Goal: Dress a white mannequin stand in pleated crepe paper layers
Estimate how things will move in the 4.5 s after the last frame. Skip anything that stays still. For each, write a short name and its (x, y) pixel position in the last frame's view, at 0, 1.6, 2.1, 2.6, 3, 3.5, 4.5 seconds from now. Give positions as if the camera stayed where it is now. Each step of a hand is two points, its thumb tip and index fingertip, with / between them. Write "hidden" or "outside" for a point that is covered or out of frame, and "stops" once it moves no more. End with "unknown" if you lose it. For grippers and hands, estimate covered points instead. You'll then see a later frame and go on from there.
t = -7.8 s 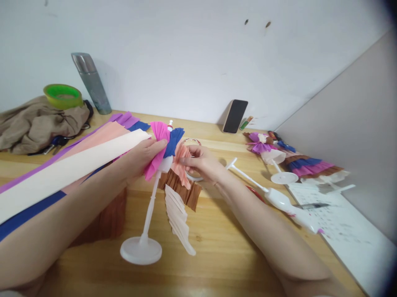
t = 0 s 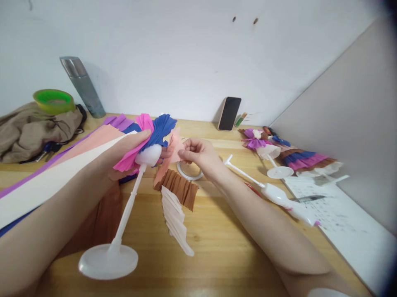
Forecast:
white mannequin stand with magenta and blue pleated paper: hidden hidden hidden hidden (159, 171) (159, 171) (159, 163)
peach pleated crepe paper piece: (170, 158) (174, 161) (204, 158) (171, 153) (159, 158) (160, 147) (155, 149)
right hand: (176, 154)/(183, 154) (172, 162)/(180, 157) (203, 147)/(202, 155) (182, 163)/(181, 158) (183, 172)/(173, 182) (170, 173)/(161, 162) (174, 162)/(163, 158)

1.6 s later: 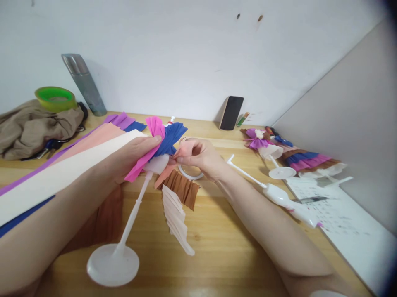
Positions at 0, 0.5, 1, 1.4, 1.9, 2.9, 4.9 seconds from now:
white mannequin stand with magenta and blue pleated paper: hidden hidden hidden (160, 170) (160, 170) (161, 162) (164, 166)
peach pleated crepe paper piece: (176, 160) (207, 157) (173, 152) (161, 157) (162, 146) (157, 148) (169, 168)
right hand: (174, 161)/(182, 156) (206, 147)/(205, 154) (184, 163)/(184, 157) (185, 171)/(176, 182) (172, 172)/(164, 161) (176, 161)/(166, 157) (181, 166)/(184, 174)

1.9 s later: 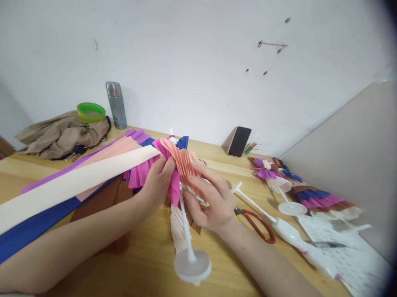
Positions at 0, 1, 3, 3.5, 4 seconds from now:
peach pleated crepe paper piece: (184, 165) (181, 166) (190, 185) (187, 183) (186, 177)
left hand: (181, 160)/(182, 166) (177, 157)/(177, 168) (184, 162)/(177, 173) (185, 165)/(179, 175) (188, 167)/(183, 176)
right hand: (190, 190)/(186, 178) (195, 180)/(188, 176) (200, 185)/(202, 193) (200, 180)/(192, 184) (197, 182)/(190, 181)

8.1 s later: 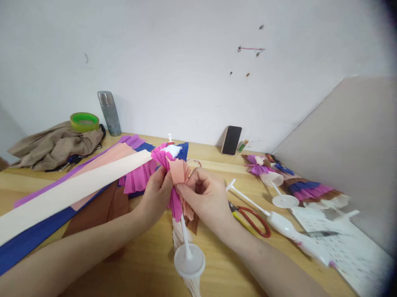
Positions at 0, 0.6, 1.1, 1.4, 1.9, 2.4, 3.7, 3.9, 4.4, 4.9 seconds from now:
peach pleated crepe paper piece: (181, 179) (184, 177) (185, 174) (188, 176) (190, 175) (183, 172) (181, 177) stops
left hand: (176, 168)/(176, 177) (183, 167)/(179, 177) (184, 169)/(181, 180) (187, 172)/(179, 184) (182, 171)/(179, 189) (184, 170)/(179, 184) (183, 168)/(179, 186) (184, 167)/(175, 188) (182, 169)/(175, 190) (181, 168)/(179, 187)
right hand: (176, 184)/(191, 191) (184, 184)/(197, 198) (187, 182)/(199, 197) (184, 182)/(197, 195) (185, 181)/(198, 191) (178, 181)/(192, 190) (185, 172)/(192, 184) (185, 176)/(191, 181) (189, 178)/(193, 178) (183, 173)/(187, 183)

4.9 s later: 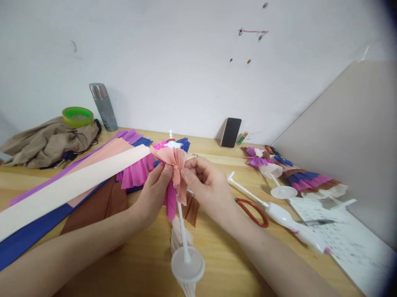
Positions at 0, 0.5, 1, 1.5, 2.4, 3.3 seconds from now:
peach pleated crepe paper piece: (177, 170) (176, 168) (177, 167) (179, 168) (175, 181) (187, 177)
left hand: (177, 162)/(176, 181) (177, 162)/(176, 179) (179, 162)/(174, 181) (182, 166)/(177, 178) (181, 176)/(176, 193) (188, 176)/(186, 173)
right hand: (179, 167)/(184, 177) (178, 171)/(182, 177) (176, 176)/(184, 176) (178, 176)/(186, 178) (177, 180)/(190, 181) (178, 175)/(191, 176)

